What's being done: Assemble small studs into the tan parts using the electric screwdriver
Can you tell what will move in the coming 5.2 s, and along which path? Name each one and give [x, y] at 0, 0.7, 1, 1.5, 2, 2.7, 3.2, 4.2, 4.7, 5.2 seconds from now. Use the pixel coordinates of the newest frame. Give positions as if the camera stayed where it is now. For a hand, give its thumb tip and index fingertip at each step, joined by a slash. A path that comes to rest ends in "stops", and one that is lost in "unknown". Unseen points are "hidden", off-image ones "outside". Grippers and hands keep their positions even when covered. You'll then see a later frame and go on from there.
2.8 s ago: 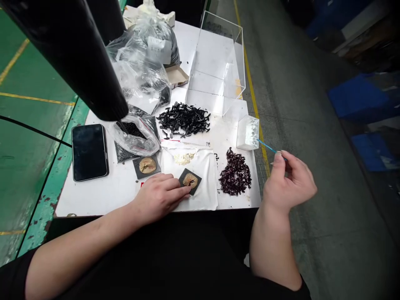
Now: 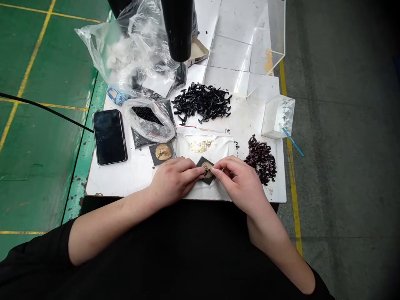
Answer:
black electric screwdriver: [178, 23] [178, 23] [178, 23] [178, 23] [178, 23] [178, 23] [178, 23] [178, 23] [178, 23] outside
right hand: [214, 169]/[214, 173] [215, 167]/[214, 171] [214, 168]/[214, 171] [215, 168]/[213, 170] [215, 145]/[211, 148] [215, 145]/[212, 149] [217, 170]/[212, 169] [216, 175]/[209, 174] [220, 109]/[221, 78] unknown

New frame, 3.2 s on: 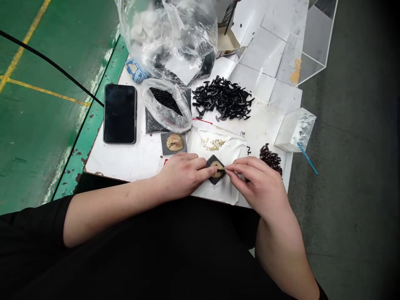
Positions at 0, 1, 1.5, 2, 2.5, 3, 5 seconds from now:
black electric screwdriver: [231, 13] [231, 13] [231, 13] outside [392, 175] [350, 193] [308, 178]
left hand: [207, 175]/[214, 168] [208, 174]/[215, 169] [209, 175]/[217, 169] [213, 179]/[215, 174] [214, 178]/[212, 176] [212, 176]/[213, 175] [215, 183]/[215, 173]
right hand: [229, 171]/[223, 169] [226, 176]/[220, 173] [271, 106]/[284, 69] unknown

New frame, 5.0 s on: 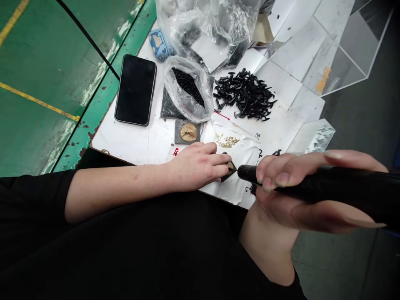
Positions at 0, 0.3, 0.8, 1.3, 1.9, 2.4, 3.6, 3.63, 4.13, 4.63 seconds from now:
black electric screwdriver: [338, 190] outside stops
small black T-shaped part: hidden [230, 169] [241, 153] [338, 0] [338, 0] [338, 0] [338, 0] [338, 0] hidden hidden
left hand: [223, 180]/[224, 170] [225, 180]/[224, 169] [220, 153]/[235, 145] [190, 95]/[182, 95] [201, 98]/[188, 99] [196, 87]/[187, 96] [223, 181]/[223, 176] [223, 181]/[222, 176] [224, 179]/[224, 174] [222, 176]/[222, 175]
right hand: [219, 179]/[228, 159] [238, 170]/[239, 163] [278, 152]/[272, 155] [312, 134]/[293, 134] [273, 170]/[266, 170] [285, 164]/[280, 168] [229, 172]/[220, 168] [229, 171]/[220, 168] [254, 175]/[249, 169] [319, 177]/[337, 169]

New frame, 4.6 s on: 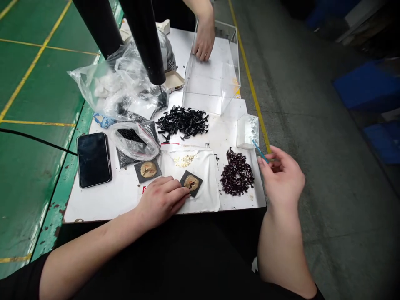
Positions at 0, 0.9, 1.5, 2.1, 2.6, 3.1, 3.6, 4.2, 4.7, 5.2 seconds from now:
thin blue brush: [261, 153] [269, 148] [289, 159] [228, 181] [224, 179] [223, 181] [232, 185] [268, 142] [264, 145] [257, 152]
right hand: [261, 158]/[269, 147] [279, 154]/[282, 147] [310, 162]/[312, 161] [244, 177]/[246, 170] [237, 176]/[238, 170] [235, 178]/[237, 177] [246, 183]/[250, 182] [277, 151]/[278, 145] [271, 150]/[270, 146] [202, 154]/[199, 150]

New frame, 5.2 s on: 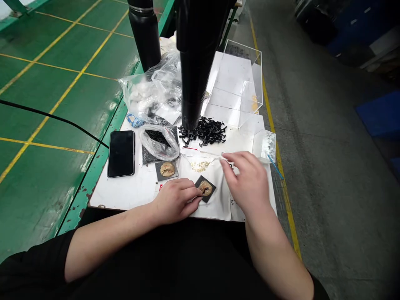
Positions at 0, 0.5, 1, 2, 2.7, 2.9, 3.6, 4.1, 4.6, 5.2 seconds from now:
small black T-shaped part: hidden hidden [216, 166] [209, 189] stops
left hand: [200, 198]/[201, 198] [199, 198]/[200, 198] [199, 193]/[199, 194] [203, 193]/[204, 189] stops
right hand: [222, 161]/[219, 158] [183, 139]/[184, 141] [218, 166]/[212, 159] [213, 187]/[212, 190] [216, 173]/[213, 173] [210, 170]/[208, 172] [210, 171]/[208, 174] [214, 188]/[210, 188] [216, 193]/[208, 190] [212, 212]/[204, 208]

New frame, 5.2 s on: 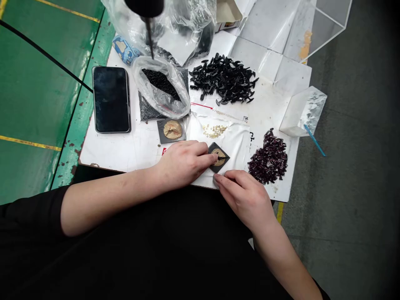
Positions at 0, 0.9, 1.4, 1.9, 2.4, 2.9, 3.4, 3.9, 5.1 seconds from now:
black electric screwdriver: [145, 8] [145, 8] [145, 8] [145, 8] [145, 8] [145, 8] [145, 8] hidden outside
right hand: [221, 183]/[213, 178] [224, 180]/[221, 178] [230, 173]/[226, 170] [226, 163]/[223, 160] [228, 161]/[224, 158] [228, 165]/[221, 160] [251, 132]/[246, 121] unknown

